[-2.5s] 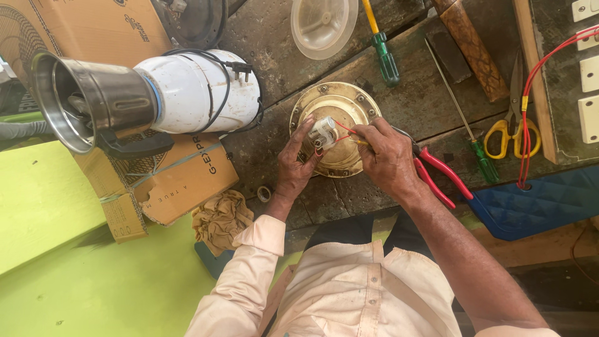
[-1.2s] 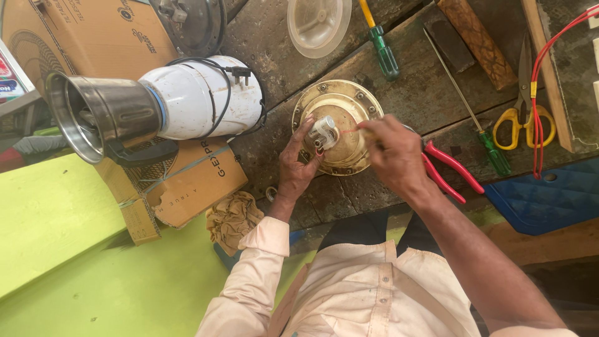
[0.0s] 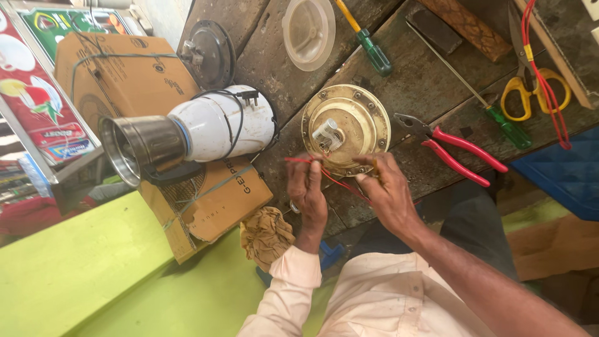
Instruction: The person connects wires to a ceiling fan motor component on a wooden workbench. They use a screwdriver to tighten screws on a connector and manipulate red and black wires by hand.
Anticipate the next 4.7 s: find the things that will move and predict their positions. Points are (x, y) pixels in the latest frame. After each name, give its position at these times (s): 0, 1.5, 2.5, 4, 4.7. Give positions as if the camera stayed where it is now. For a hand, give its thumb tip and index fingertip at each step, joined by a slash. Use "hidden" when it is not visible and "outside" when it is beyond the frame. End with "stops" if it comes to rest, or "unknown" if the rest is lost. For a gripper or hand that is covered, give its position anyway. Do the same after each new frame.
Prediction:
small yellow screwdriver: (365, 162) (353, 163) (354, 166) (367, 173) (381, 154)
pair of thin red wires: (339, 183) (346, 176) (348, 178) (343, 187) (355, 148)
left hand: (316, 164)/(321, 156) (307, 140)/(312, 133) (309, 141)/(313, 135) (332, 178)/(337, 177) (336, 178)/(332, 171)
right hand: (358, 172)/(355, 158) (359, 180)/(360, 163) (359, 185)/(358, 165) (359, 183)/(361, 170) (361, 156)/(360, 152)

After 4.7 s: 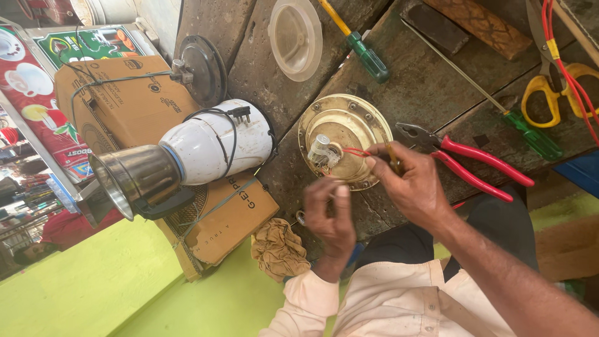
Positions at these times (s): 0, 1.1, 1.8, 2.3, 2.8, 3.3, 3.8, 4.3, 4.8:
small yellow screwdriver: (392, 157) (349, 156) (342, 156) (338, 165) (340, 155) (342, 149) (365, 139) (380, 141) (370, 158)
pair of thin red wires: (361, 153) (341, 167) (333, 169) (328, 176) (328, 165) (333, 155) (336, 147) (342, 146) (351, 142)
left hand: (343, 189)/(337, 180) (334, 169)/(305, 148) (331, 172)/(303, 149) (331, 171)/(306, 149) (333, 170)/(306, 145) (327, 162)/(330, 151) (329, 156)/(328, 150) (326, 154)/(324, 150) (326, 152)/(324, 147)
right hand: (369, 161)/(368, 155) (348, 164)/(346, 145) (346, 164)/(341, 144) (347, 168)/(340, 153) (350, 161)/(339, 147) (344, 161)/(340, 145) (344, 142)/(341, 135) (359, 143)/(361, 135) (360, 165)/(354, 150)

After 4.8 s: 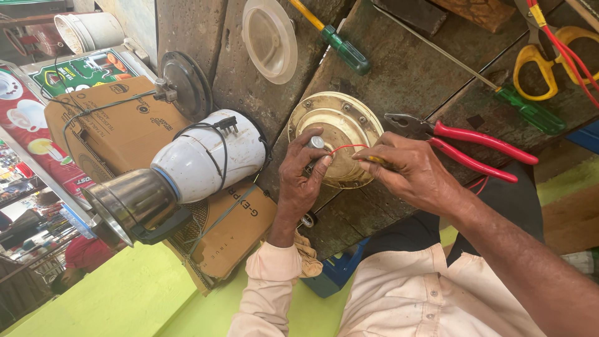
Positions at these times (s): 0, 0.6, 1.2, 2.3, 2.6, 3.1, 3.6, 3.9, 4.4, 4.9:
small yellow screwdriver: (376, 160) (362, 163) (348, 178) (343, 178) (342, 177) (339, 177) (360, 182) (352, 169) (345, 162) (343, 162)
pair of thin red wires: (354, 145) (353, 144) (422, 169) (424, 171) (426, 171) (425, 167) (417, 159) (404, 157) stops
left hand: (329, 159)/(326, 154) (330, 157)/(328, 152) (330, 158)/(327, 152) (332, 158)/(330, 151) (332, 161)/(333, 149) (332, 159)/(333, 146) (328, 146)/(324, 138) (321, 142)/(318, 135) stops
right hand: (367, 168)/(358, 153) (366, 166)/(353, 150) (359, 168)/(340, 150) (358, 169)/(340, 151) (357, 169)/(343, 155) (352, 172)/(343, 156) (367, 176)/(367, 160) (365, 190)/(360, 165) (355, 182)/(353, 160) (353, 181)/(352, 161)

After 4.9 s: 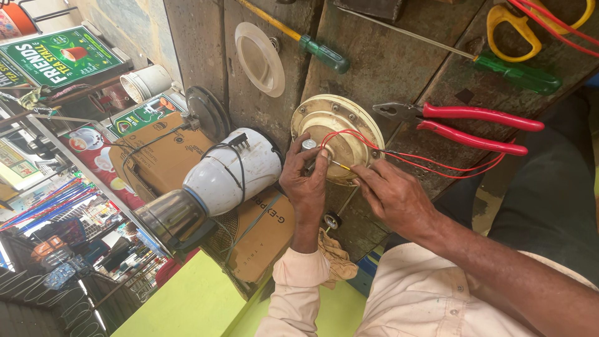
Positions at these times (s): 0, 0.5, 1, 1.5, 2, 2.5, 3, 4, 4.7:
small yellow screwdriver: (346, 168) (344, 167) (343, 166) (341, 165) (341, 165) (339, 166) (339, 167) (355, 145) (355, 146)
left hand: (324, 153)/(320, 148) (323, 154)/(319, 149) (323, 152)/(319, 147) (323, 151)/(320, 146) (324, 152)/(321, 146) (323, 155)/(320, 147) (324, 156)/(320, 147) (327, 157)/(324, 146) (329, 166)/(328, 147)
right hand: (359, 186)/(354, 166) (356, 184)/(352, 167) (355, 183)/(351, 166) (365, 187)/(350, 165) (357, 184)/(350, 168) (355, 183)/(350, 167) (356, 185)/(348, 168) (337, 149)/(333, 148) (338, 149)/(341, 144)

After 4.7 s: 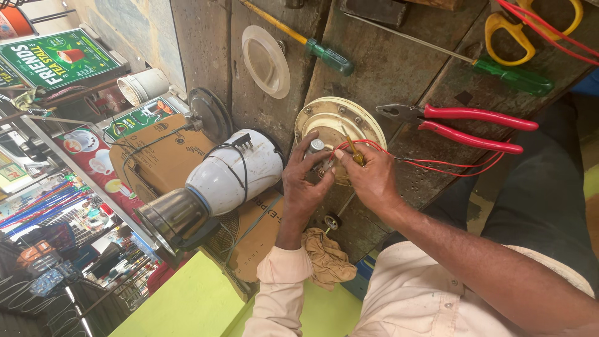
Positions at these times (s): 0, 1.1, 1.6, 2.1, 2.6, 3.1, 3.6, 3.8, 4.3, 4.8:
small yellow screwdriver: (354, 150) (347, 157) (343, 156) (338, 150) (338, 151) (343, 170) (338, 171) (338, 171) (333, 170) (332, 170)
pair of thin red wires: (414, 162) (412, 159) (409, 158) (406, 151) (405, 152) (397, 154) (395, 155) stops
left hand: (330, 169)/(328, 151) (331, 163)/(327, 149) (327, 171)/(326, 152) (327, 158)/(322, 147) (325, 157)/(320, 149) (318, 156)/(314, 150) stops
right hand: (338, 153)/(341, 149) (334, 157)/(336, 150) (332, 159)/(334, 152) (328, 154)/(330, 147) (327, 157)/(330, 146) (353, 186)/(348, 167) (349, 185)/(345, 170) (348, 184)/(344, 169) (340, 179)/(341, 172) (340, 176)/(341, 169)

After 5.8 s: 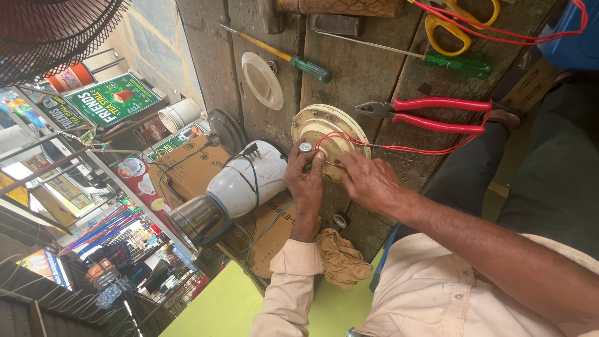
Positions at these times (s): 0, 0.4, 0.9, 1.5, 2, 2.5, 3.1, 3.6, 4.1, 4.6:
small yellow screwdriver: (335, 165) (334, 164) (335, 164) (340, 159) (320, 146) (332, 142) (341, 165) (338, 167) (338, 163) (335, 163)
pair of thin red wires: (393, 148) (393, 148) (392, 150) (398, 149) (401, 151) (409, 150) (407, 152) (406, 151) (406, 149) (404, 146)
right hand: (339, 177)/(344, 165) (340, 170)/(343, 166) (348, 176)/(338, 160) (337, 162)/(339, 149) (335, 150)/(331, 141) (339, 159)/(337, 135) (352, 183)/(347, 164) (349, 183)/(345, 165) (349, 172)/(346, 161) (342, 171)/(345, 167)

